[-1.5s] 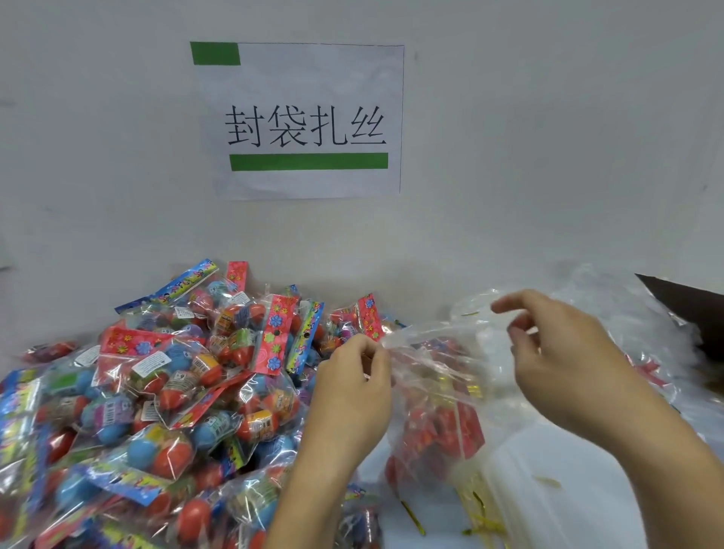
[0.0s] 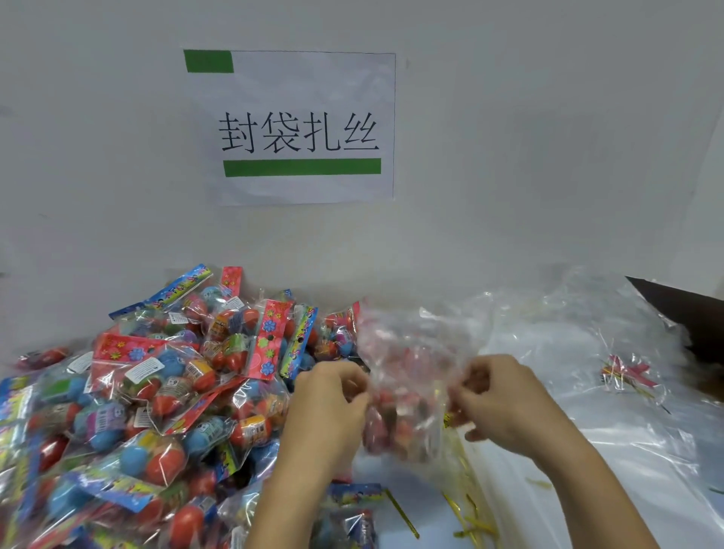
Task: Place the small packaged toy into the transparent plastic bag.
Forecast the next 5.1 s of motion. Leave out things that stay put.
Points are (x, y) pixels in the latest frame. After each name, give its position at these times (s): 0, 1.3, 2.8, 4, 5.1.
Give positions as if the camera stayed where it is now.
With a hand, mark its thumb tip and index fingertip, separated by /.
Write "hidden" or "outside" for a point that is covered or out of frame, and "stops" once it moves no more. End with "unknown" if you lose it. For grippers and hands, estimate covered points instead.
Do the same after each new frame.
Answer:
transparent plastic bag with red toys: (412, 391) (420, 418) (424, 423) (421, 421) (419, 431)
left hand: (372, 380)/(380, 389) (387, 455)/(387, 442) (384, 429)/(380, 431) (380, 421)/(379, 429) (375, 516)/(385, 381)
right hand: (460, 385)/(452, 394) (484, 368)/(462, 371) (450, 396)/(444, 392) (457, 400)/(460, 414) (423, 413)/(425, 406)

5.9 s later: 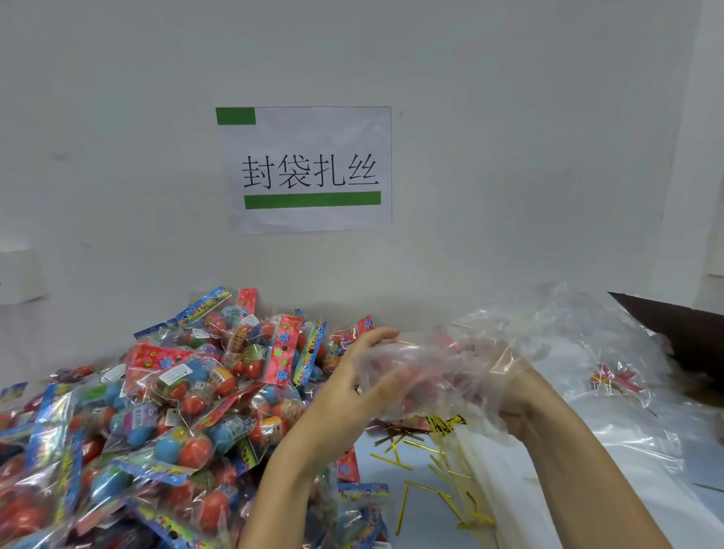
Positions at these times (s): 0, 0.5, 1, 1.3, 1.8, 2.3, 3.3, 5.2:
transparent plastic bag with red toys: (432, 379) (409, 359) (403, 355) (415, 359) (423, 352) (419, 335) (455, 332) (429, 415)
left hand: (409, 367)/(403, 325) (340, 328)/(368, 314) (377, 361)/(360, 299) (396, 376)/(386, 330) (383, 350)/(370, 298) (349, 323)/(400, 316) (412, 381)/(417, 387) (416, 353)/(419, 356)
right hand: (447, 374)/(449, 368) (408, 358)/(423, 370) (417, 352)/(413, 358) (412, 333)/(390, 339) (402, 352)/(408, 347) (398, 336)/(401, 326) (438, 311)/(437, 319) (454, 365)/(456, 370)

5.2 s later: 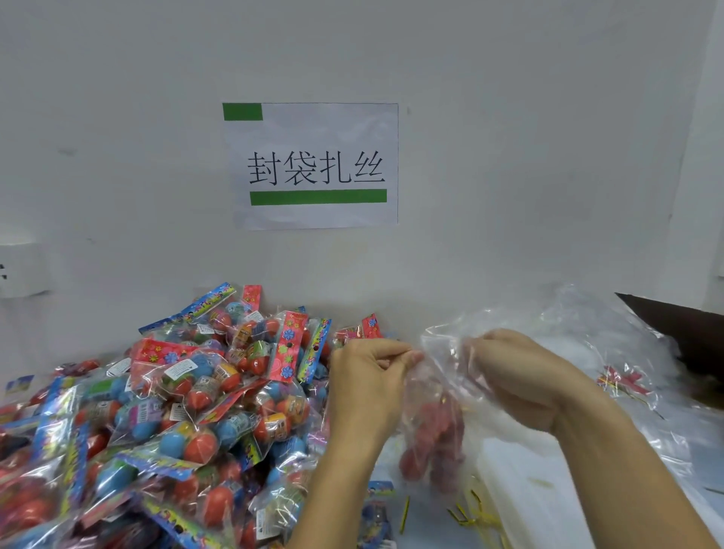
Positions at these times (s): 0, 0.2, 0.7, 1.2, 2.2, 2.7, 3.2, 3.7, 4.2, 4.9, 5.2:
transparent plastic bag with red toys: (439, 413) (427, 420) (435, 405) (426, 425) (426, 425) (426, 425) (426, 425) (426, 425) (426, 425) (426, 425) (457, 432)
small toy egg packet with red header: (264, 345) (264, 345) (264, 345) (264, 345) (264, 330) (355, 240) (460, 277) (408, 313) (425, 315) (575, 301) (513, 336)
left hand: (422, 351)/(425, 354) (409, 349)/(414, 352) (392, 337)/(400, 341) (323, 315)/(312, 310) (297, 356)/(270, 324) (343, 283)/(339, 231) (451, 343)/(474, 362) (391, 268)/(400, 294) (413, 276)/(415, 290) (471, 374)/(462, 337) (420, 378)/(454, 369)
right hand: (460, 364)/(463, 369) (450, 324)/(451, 349) (497, 341)/(491, 345) (472, 321)/(469, 296) (403, 312)/(393, 280) (365, 277)/(354, 276) (453, 279)/(434, 277) (398, 301)/(374, 310) (410, 300)/(402, 314) (573, 273)/(547, 255) (478, 343)/(484, 318)

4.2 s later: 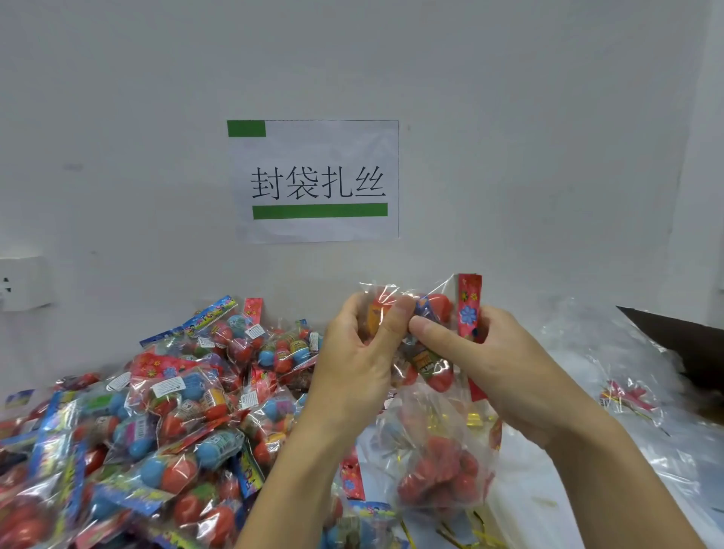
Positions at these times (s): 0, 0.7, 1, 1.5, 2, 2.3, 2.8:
transparent plastic bag with red toys: (437, 451) (437, 451) (456, 453) (452, 443) (470, 450) (460, 449) (444, 450)
small toy egg packet with red header: (425, 334) (574, 322) (512, 356) (494, 381) (472, 371) (463, 381) (460, 378)
left hand: (413, 294)/(416, 306) (473, 391)/(463, 354) (421, 395)/(455, 386) (419, 408)/(441, 363) (450, 422)/(462, 353) (439, 414)/(446, 333) (414, 418)/(433, 345)
right hand: (410, 318)/(402, 331) (571, 294)/(546, 274) (478, 362)/(484, 336) (466, 392)/(491, 371) (452, 366)/(486, 382) (428, 367)/(459, 393) (426, 350)/(451, 379)

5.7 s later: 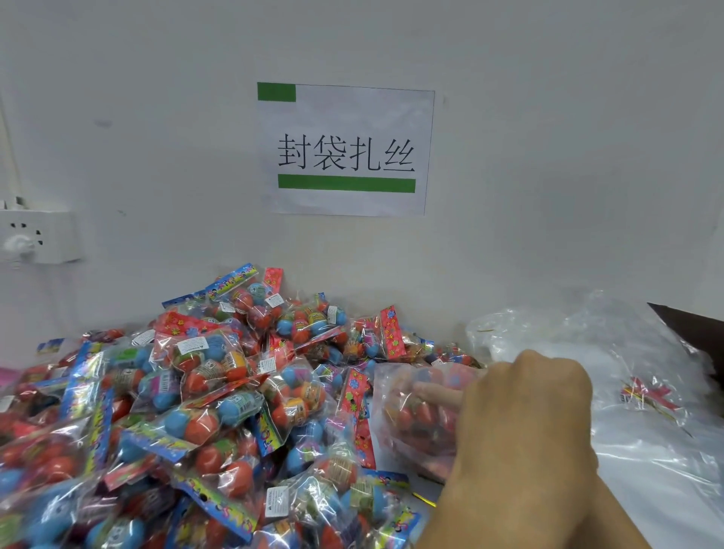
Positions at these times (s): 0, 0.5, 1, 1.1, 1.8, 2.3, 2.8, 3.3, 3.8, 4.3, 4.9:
transparent plastic bag with red toys: hidden (410, 424) (444, 452) (439, 437) (422, 412) (424, 413) (434, 416) (451, 413) (443, 377) (447, 390) (439, 408)
small toy egg packet with red header: hidden hidden hidden hidden (411, 417) (418, 415) (425, 421) (439, 424) (432, 399) (435, 400) (429, 426)

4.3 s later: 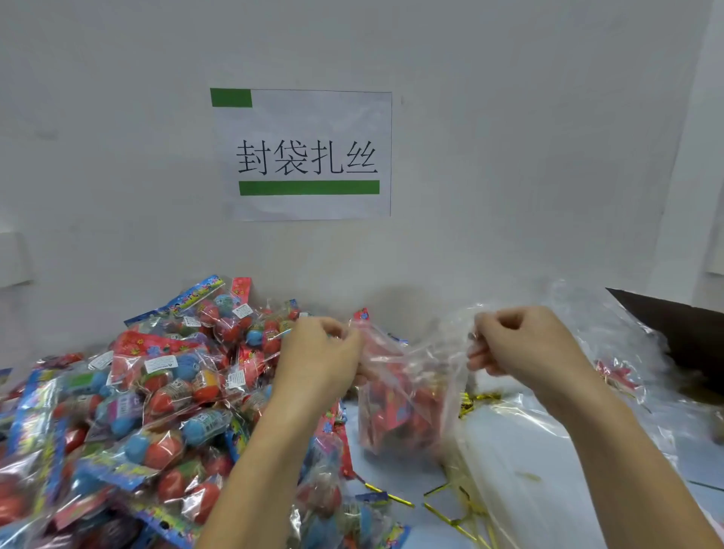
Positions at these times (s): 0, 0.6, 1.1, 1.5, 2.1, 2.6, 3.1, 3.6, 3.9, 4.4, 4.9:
transparent plastic bag with red toys: (409, 391) (401, 410) (394, 406) (396, 417) (407, 408) (407, 418) (415, 424) (420, 431) (432, 432) (408, 416) (424, 430)
small toy egg packet with red header: (398, 402) (392, 429) (385, 428) (385, 425) (402, 425) (407, 434) (415, 438) (420, 447) (429, 445) (410, 435) (424, 449)
left hand: (350, 339)/(362, 347) (341, 323)/(345, 331) (320, 318)/(328, 324) (378, 314)/(379, 318) (443, 428)/(424, 357) (403, 366)/(419, 355) (395, 383)/(444, 370) (417, 400)/(435, 410) (437, 375)/(440, 397) (386, 355)/(418, 359) (412, 377)/(433, 406)
right hand: (482, 324)/(470, 349) (485, 322)/(478, 352) (484, 345)/(472, 320) (384, 400)/(394, 385) (399, 364)/(407, 372) (393, 349)/(402, 344) (385, 376)/(378, 354) (390, 350)/(392, 363) (405, 341)/(407, 352) (382, 371)/(381, 360) (397, 364)/(394, 375)

